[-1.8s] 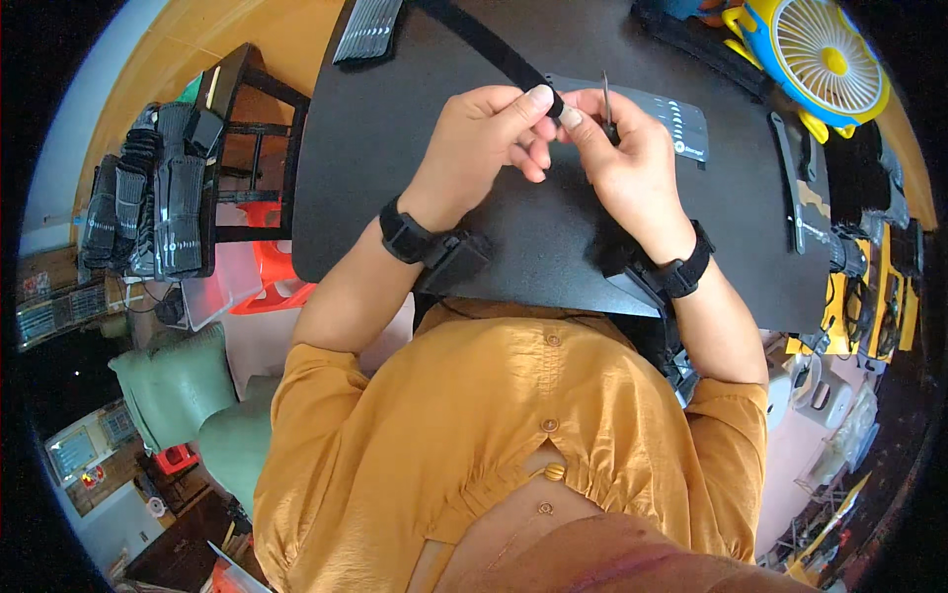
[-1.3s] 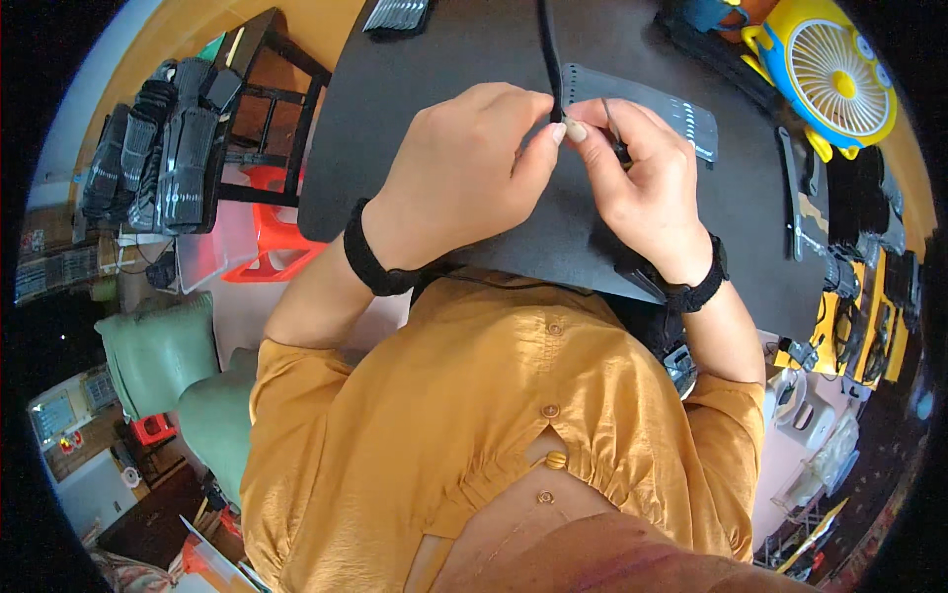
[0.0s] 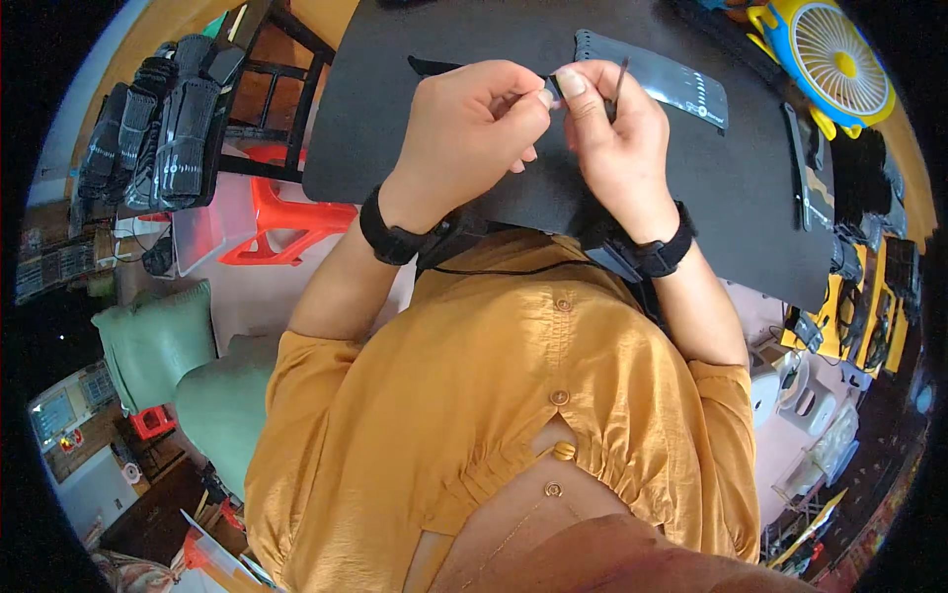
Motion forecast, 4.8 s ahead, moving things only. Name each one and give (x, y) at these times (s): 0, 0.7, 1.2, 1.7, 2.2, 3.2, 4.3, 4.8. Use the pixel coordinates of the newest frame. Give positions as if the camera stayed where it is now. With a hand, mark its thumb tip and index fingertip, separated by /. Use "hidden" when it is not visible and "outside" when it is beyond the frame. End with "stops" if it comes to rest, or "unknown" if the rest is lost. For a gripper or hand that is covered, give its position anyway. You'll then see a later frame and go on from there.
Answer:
yellow-handled screwdriver: (613, 101) (659, 75) (595, 105) (767, 148) (829, 183) (763, 157) (759, 150) (754, 145)
black hook-and-loop strap: (462, 65) (572, 66) (492, 74) (688, 69) (712, 82) (642, 116) stops
black hook-and-loop strap: (462, 65) (523, 81) (495, 74) (498, 87) (436, 76) stops
left hand: (541, 104)/(545, 105) (510, 102)/(509, 124) (512, 115)/(518, 129) (349, 109)/(354, 143) (475, 161)/(468, 153) (604, 117)/(594, 104) (578, 91)/(553, 96) (579, 90)/(551, 94)
right hand: (563, 81)/(564, 82) (611, 50)/(607, 54) (532, 98)/(543, 79) (779, 83)/(769, 89) (789, 138)/(790, 112) (719, 137)/(713, 133) (721, 136)/(724, 148) (716, 135)/(723, 148)

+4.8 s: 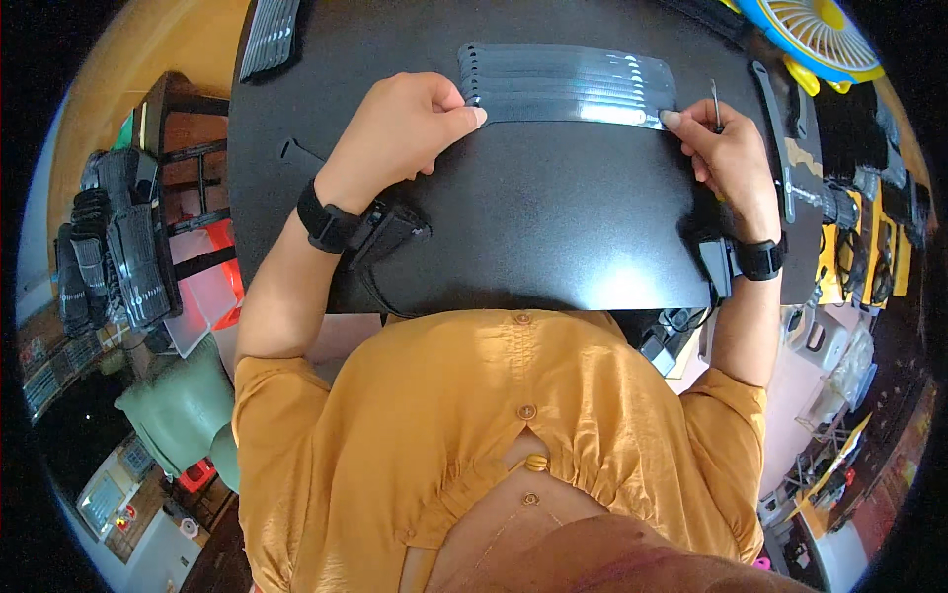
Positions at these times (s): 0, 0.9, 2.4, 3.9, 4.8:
yellow-handled screwdriver: (718, 123) hidden (724, 149) (665, 47) (762, 61)
sheet of joined black straps: (567, 76) (567, 76) (567, 76) (568, 80) outside
black hook-and-loop strap: (305, 159) (441, 192) (580, 123) (568, 103) hidden
left hand: (485, 113)/(455, 126) (476, 134)/(471, 112) (486, 120)/(475, 132) (512, 50)/(494, 22) outside
right hand: (668, 119)/(680, 130) (566, 198)/(568, 153) (683, 139)/(684, 144) (635, 75)/(648, 29) (713, 44)/(706, 42)

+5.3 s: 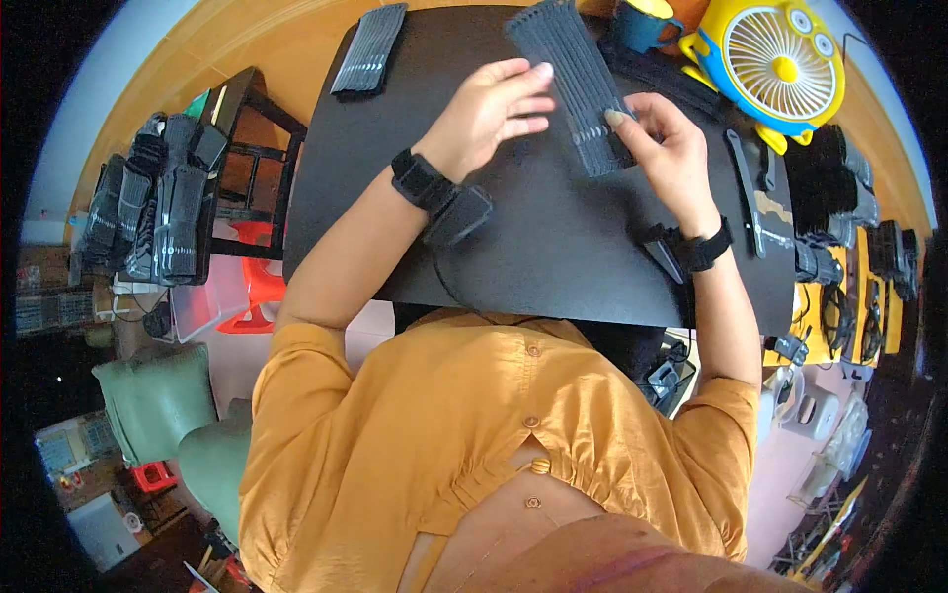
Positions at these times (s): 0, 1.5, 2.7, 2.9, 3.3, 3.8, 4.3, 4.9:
yellow-handled screwdriver: hidden (563, 188) (651, 83) (637, 84) (585, 89) (593, 119) (599, 151) (635, 130)
sheet of joined black straps: (573, 86) (380, 47) (371, 48) stops
stack of black straps: (670, 82) (670, 82) (638, 90) (630, 79) (506, 94) (448, 97) (522, 134) (583, 109)
stack of black straps: hidden (663, 64) (629, 69) (637, 76) (557, 103) (686, 68) (688, 105) (688, 105)
left hand: (537, 69)/(541, 69) (366, 34)/(369, 43) (566, 150)/(569, 152) (560, 138)/(563, 144) (528, 84)/(544, 75) (438, 56)/(464, 65) (544, 108)/(567, 130) (568, 142)/(580, 156)
right hand: (610, 122)/(613, 113) (537, 195)/(533, 179) (642, 96)/(654, 83) (639, 90)/(652, 85) (553, 89)/(556, 103) (675, 58)/(687, 63) (548, 76)/(552, 106) (636, 50)/(618, 70)

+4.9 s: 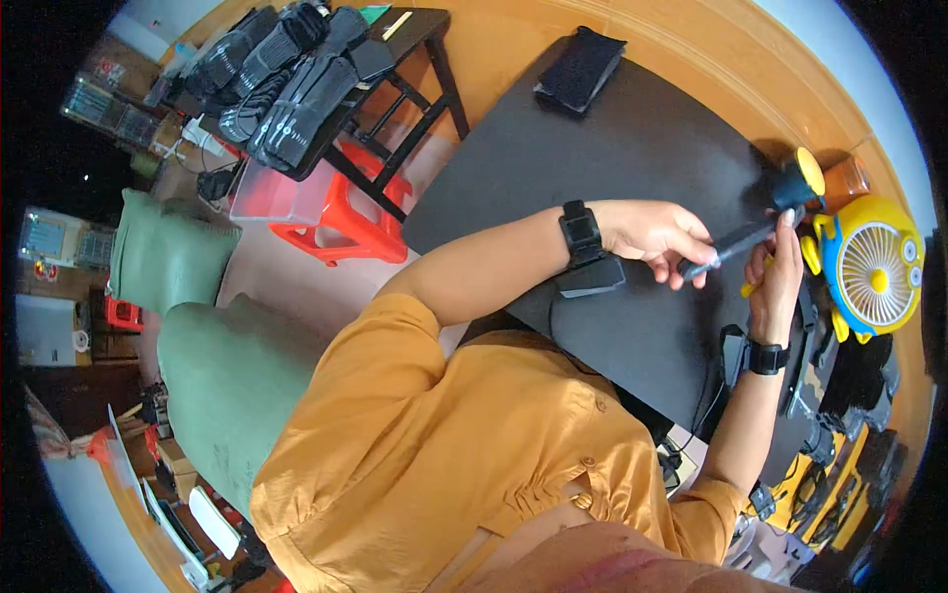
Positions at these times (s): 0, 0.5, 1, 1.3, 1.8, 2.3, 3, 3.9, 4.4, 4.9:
yellow-handled screwdriver: (755, 273) (707, 282) hidden hidden hidden (694, 254) (699, 249) (699, 246) (702, 248) (712, 252)
stack of black straps: (741, 243) (704, 166) (700, 161) (706, 174) (708, 169) (703, 173) (699, 183) (688, 175) (691, 182) (697, 173)
left hand: (710, 258)/(708, 271) (694, 207)/(695, 217) (658, 203)/(673, 199) (656, 175)/(670, 193) (669, 189)/(682, 199) (682, 199)/(697, 211) (681, 198)/(696, 214) (682, 203)/(694, 216) (687, 203)/(697, 221) (698, 200)/(695, 223)
right hand: (789, 213)/(767, 218) (713, 242)/(693, 243) (678, 232)/(660, 229) (683, 232)/(661, 234) (691, 246)/(679, 239) (694, 261)/(692, 251) (701, 265)/(702, 245) (701, 264)/(701, 240) (705, 255)/(706, 224) (710, 256)/(710, 223)

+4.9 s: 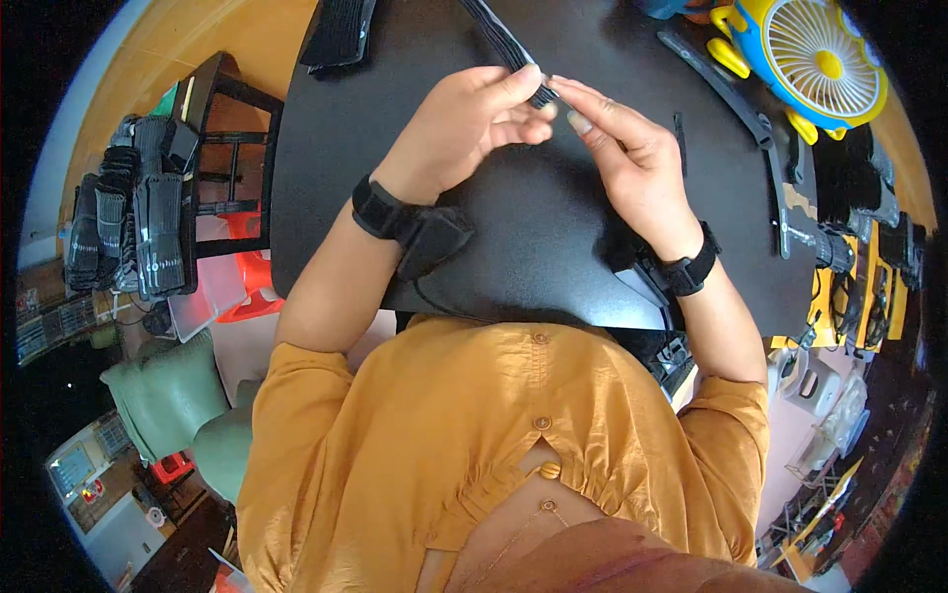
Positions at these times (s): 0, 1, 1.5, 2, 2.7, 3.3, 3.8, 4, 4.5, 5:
yellow-handled screwdriver: (584, 118) (616, 114) (668, 107) (812, 140) (817, 154) (697, 170) (722, 111) (728, 127) (753, 129) (721, 132)
stack of black straps: (504, 40) (551, 70) (576, 76) (485, 58) (499, 19) stops
black hook-and-loop strap: hidden hidden (615, 93) (794, 87) (852, 124) (588, 170) (599, 84) (607, 108) (611, 86) (600, 94)
left hand: (531, 67)/(549, 93) (555, 104)/(546, 138) (567, 116)/(553, 146) (472, 39)/(463, 99) (431, 49)/(434, 92) (596, 150)/(578, 159) (524, 79)/(520, 91) (520, 96)/(509, 112) (548, 108)/(542, 91) (521, 101)/(512, 111)
right hand: (586, 123)/(561, 86) (585, 105)/(578, 69) (624, 87)/(613, 91) (858, 126)/(842, 100) (850, 104)/(835, 97) (664, 153)/(638, 137) (676, 104)/(677, 110) (689, 123)/(691, 130) (710, 122)/(705, 115) (683, 124)/(686, 136)

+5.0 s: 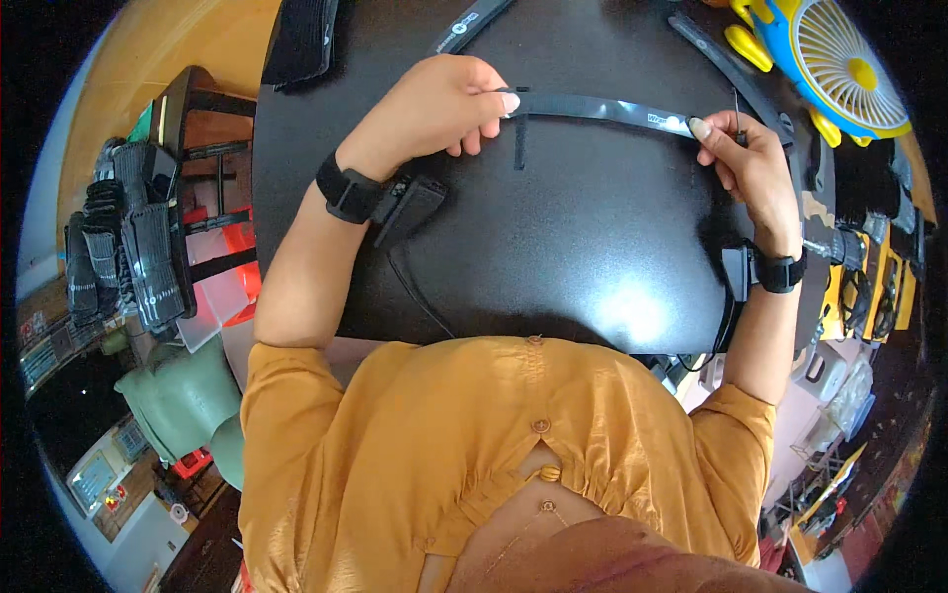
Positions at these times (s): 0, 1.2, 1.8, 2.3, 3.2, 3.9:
yellow-handled screwdriver: (739, 135) (727, 126) (735, 121) (659, 131) (569, 139) (570, 140)
stack of black straps: (477, 19) (477, 19) outside (653, 89) (463, 76) (461, 82)
left hand: (514, 101)/(504, 111) (519, 94)/(481, 111) (452, 37)/(427, 24) (574, 120)/(589, 134) (497, 88)/(546, 88) (497, 92)/(548, 92)
right hand: (698, 125)/(700, 136) (692, 119)/(702, 138) (701, 109)/(703, 108) (635, 66)/(598, 69) (573, 156)/(564, 144) (585, 161)/(572, 138)

